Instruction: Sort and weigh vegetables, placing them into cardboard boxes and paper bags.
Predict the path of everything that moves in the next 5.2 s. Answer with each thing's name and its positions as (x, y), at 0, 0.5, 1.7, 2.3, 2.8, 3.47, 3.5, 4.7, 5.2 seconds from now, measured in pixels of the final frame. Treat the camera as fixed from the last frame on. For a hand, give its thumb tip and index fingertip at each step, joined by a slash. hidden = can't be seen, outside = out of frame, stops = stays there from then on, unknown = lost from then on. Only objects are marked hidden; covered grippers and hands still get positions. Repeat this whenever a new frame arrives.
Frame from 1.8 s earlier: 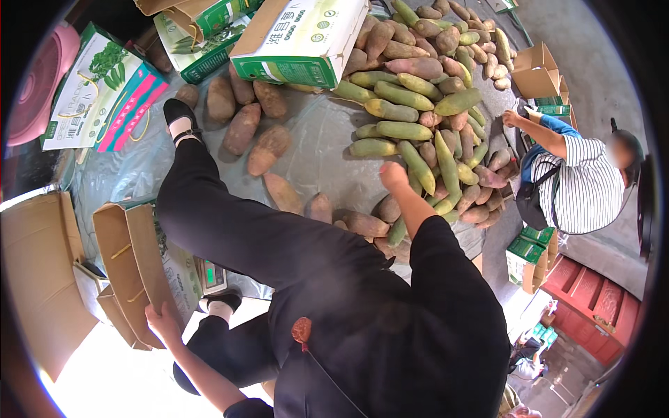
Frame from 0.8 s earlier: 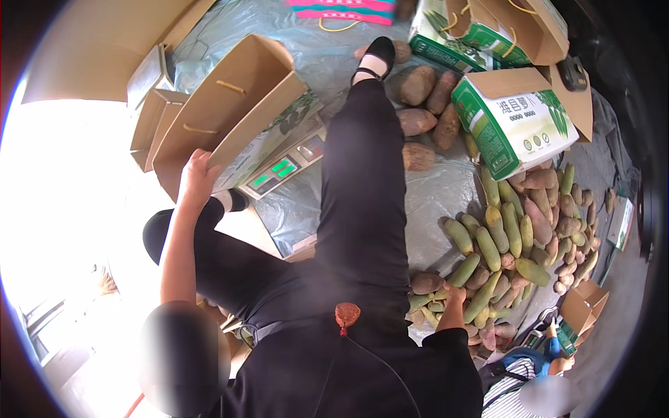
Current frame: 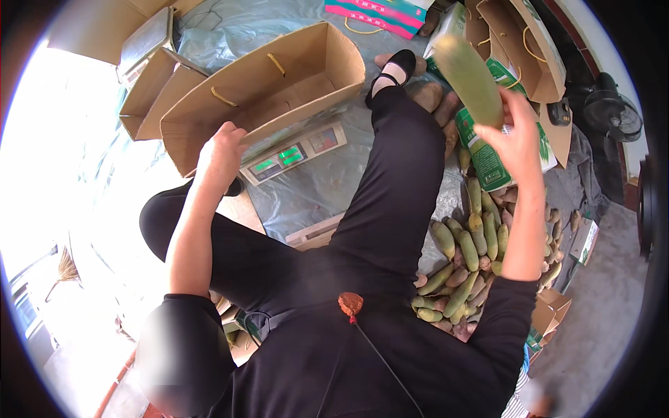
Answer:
green radish: (468, 82) (233, 108) hidden hidden (254, 114) stops
large reddish sweet potato: (428, 164) (428, 164) (428, 164) (414, 159) hidden hidden hidden (323, 80) (309, 98)
left hand: (245, 148)/(244, 137) (239, 151)/(241, 143) (232, 147)/(234, 140) (231, 147)/(232, 139) (229, 153)/(231, 147) (244, 150)/(245, 146) (243, 151)/(244, 147) (246, 152)/(248, 145) (236, 152)/(236, 142)
right hand: (482, 128)/(494, 89) (269, 98)/(268, 89) (436, 173)/(435, 168) (410, 182)/(410, 168) (404, 166)/(402, 152) (429, 164)/(431, 150) (430, 164)/(432, 151) (297, 103)/(293, 94) (371, 42)/(368, 15)

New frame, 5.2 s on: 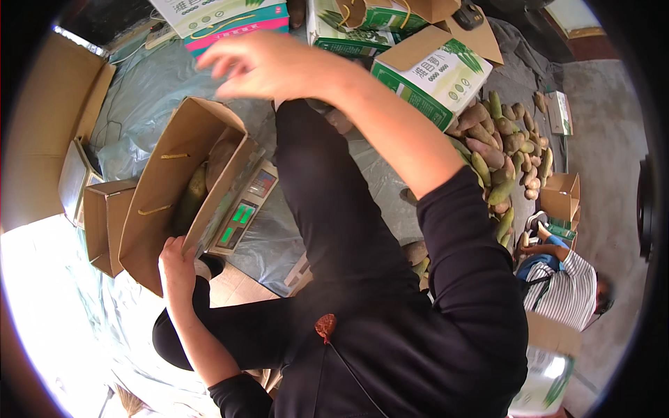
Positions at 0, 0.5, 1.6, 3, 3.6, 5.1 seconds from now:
brown sweet potato: hidden hidden (371, 134) (162, 126) (173, 236) hidden
right hand: (223, 96)/(207, 69) (337, 179)/(339, 178) (366, 157)/(385, 139) (206, 144)/(153, 86) (196, 230)/(170, 217) (356, 211)/(355, 203)

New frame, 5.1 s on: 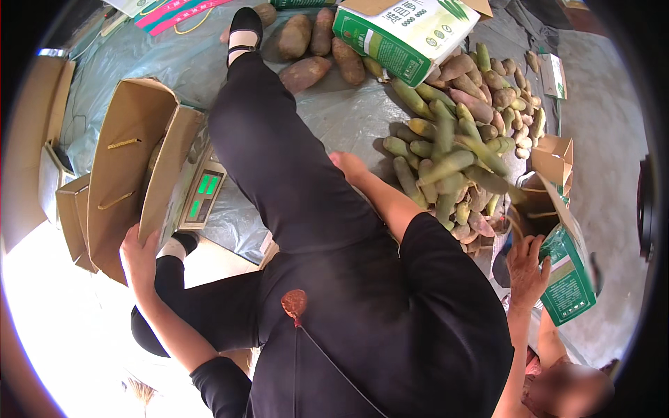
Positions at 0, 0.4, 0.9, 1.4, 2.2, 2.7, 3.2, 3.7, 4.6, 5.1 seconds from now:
green radish with long root: hidden (394, 132) (366, 151) (370, 133) (256, 13) (137, 170) (160, 153) stops
right hand: (330, 169)/(328, 160) (346, 152)/(344, 140) (367, 143)/(379, 133) (353, 154)/(359, 152) (260, 44)/(252, 2) (131, 143)/(115, 145) (218, 47)/(211, 29) (383, 158)/(387, 146) (380, 165)/(387, 141) (183, 65)/(138, 31)

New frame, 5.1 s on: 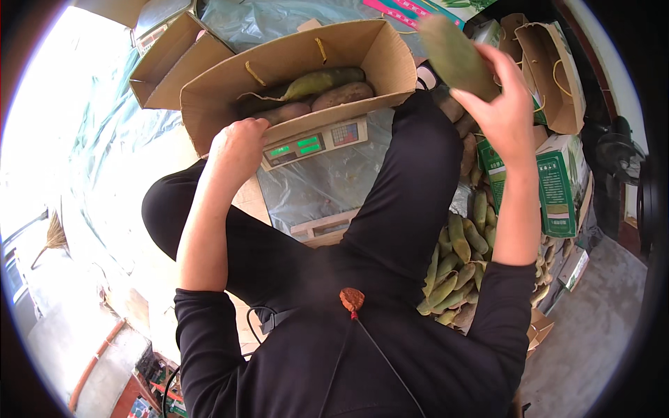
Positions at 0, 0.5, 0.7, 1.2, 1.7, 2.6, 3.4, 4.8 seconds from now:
open cardboard gift box with yellow handles: (298, 84) (294, 86) (291, 91) (306, 90) (304, 89) (305, 90) (299, 88) (316, 98)
plump green radish: (457, 57) (268, 100) (276, 90) stops
green radish: hidden hidden hidden hidden hidden hidden (428, 48) (340, 78)
left hand: (261, 141)/(264, 129) (263, 140)/(266, 125) (260, 141)/(265, 124) (266, 139)/(267, 119) (261, 138)/(263, 118) (269, 142)/(268, 121) (266, 146)/(266, 122) (273, 133)/(279, 106)
right hand: (464, 88)/(477, 44) (280, 91)/(269, 49) (367, 62)/(369, 25) (456, 179)/(462, 170) (453, 231)/(462, 228) (439, 251)/(450, 256) (444, 81)/(459, 44) (409, 247)/(410, 247)

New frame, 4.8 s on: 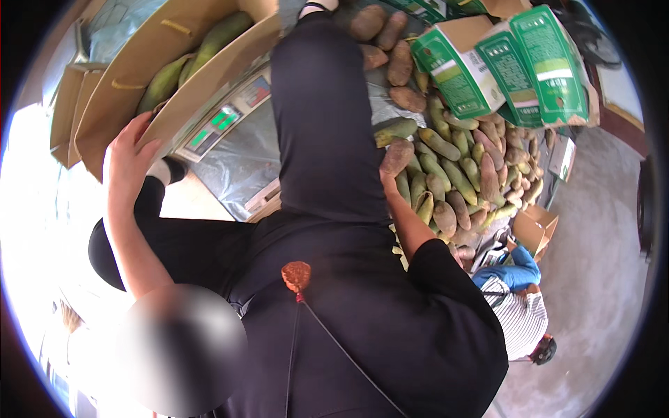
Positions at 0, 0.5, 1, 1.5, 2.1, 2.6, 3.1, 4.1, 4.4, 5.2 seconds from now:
open cardboard gift box with yellow handles: (178, 84) (164, 89) (161, 85) (162, 97) (157, 91) (151, 89) (150, 93) (160, 94) (149, 93) (153, 84)
long green radish: hidden hidden (392, 180) (391, 185) (402, 191) (388, 42) (154, 93) (144, 117) stops
left hand: (152, 143)/(147, 114) (141, 155)/(134, 127) (134, 156)/(130, 129) (145, 157)/(137, 131) (145, 155)/(138, 133) (142, 160)/(140, 145) (144, 159)/(137, 143) (101, 137)/(89, 120) (86, 153)/(59, 160) (95, 163)/(104, 170)
right hand: (367, 177)/(368, 176) (386, 150)/(389, 148) (386, 192)/(393, 189) (386, 208)/(401, 202) (406, 214)/(407, 215) (415, 94)/(403, 69) (170, 50)/(154, 26) outside outside outside

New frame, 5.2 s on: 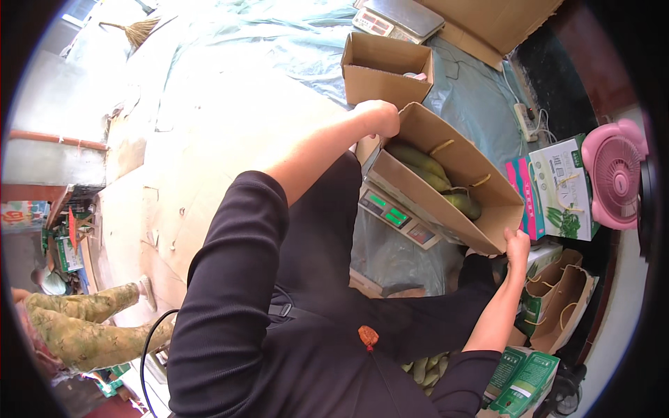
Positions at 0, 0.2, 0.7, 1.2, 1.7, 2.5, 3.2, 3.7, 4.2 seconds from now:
open cardboard gift box with yellow handles: (444, 180) (439, 164) (328, 106) (213, 208) (215, 236) (212, 234) (221, 237) stops
left hand: (385, 127)/(376, 136) (371, 113)/(366, 119) (252, 106)/(251, 107) (164, 228)/(162, 231) (183, 203)/(175, 195) (270, 235)/(268, 225) (280, 303)/(287, 297) (255, 280)/(257, 277) (265, 317)/(285, 292)
right hand: (508, 228)/(509, 234) (513, 211)/(514, 220) (430, 110)/(443, 117) (265, 200)/(266, 197) (300, 145)/(302, 146) (512, 238)/(510, 231) (441, 263)/(437, 258) (292, 329)/(284, 330) (308, 315)/(294, 314)

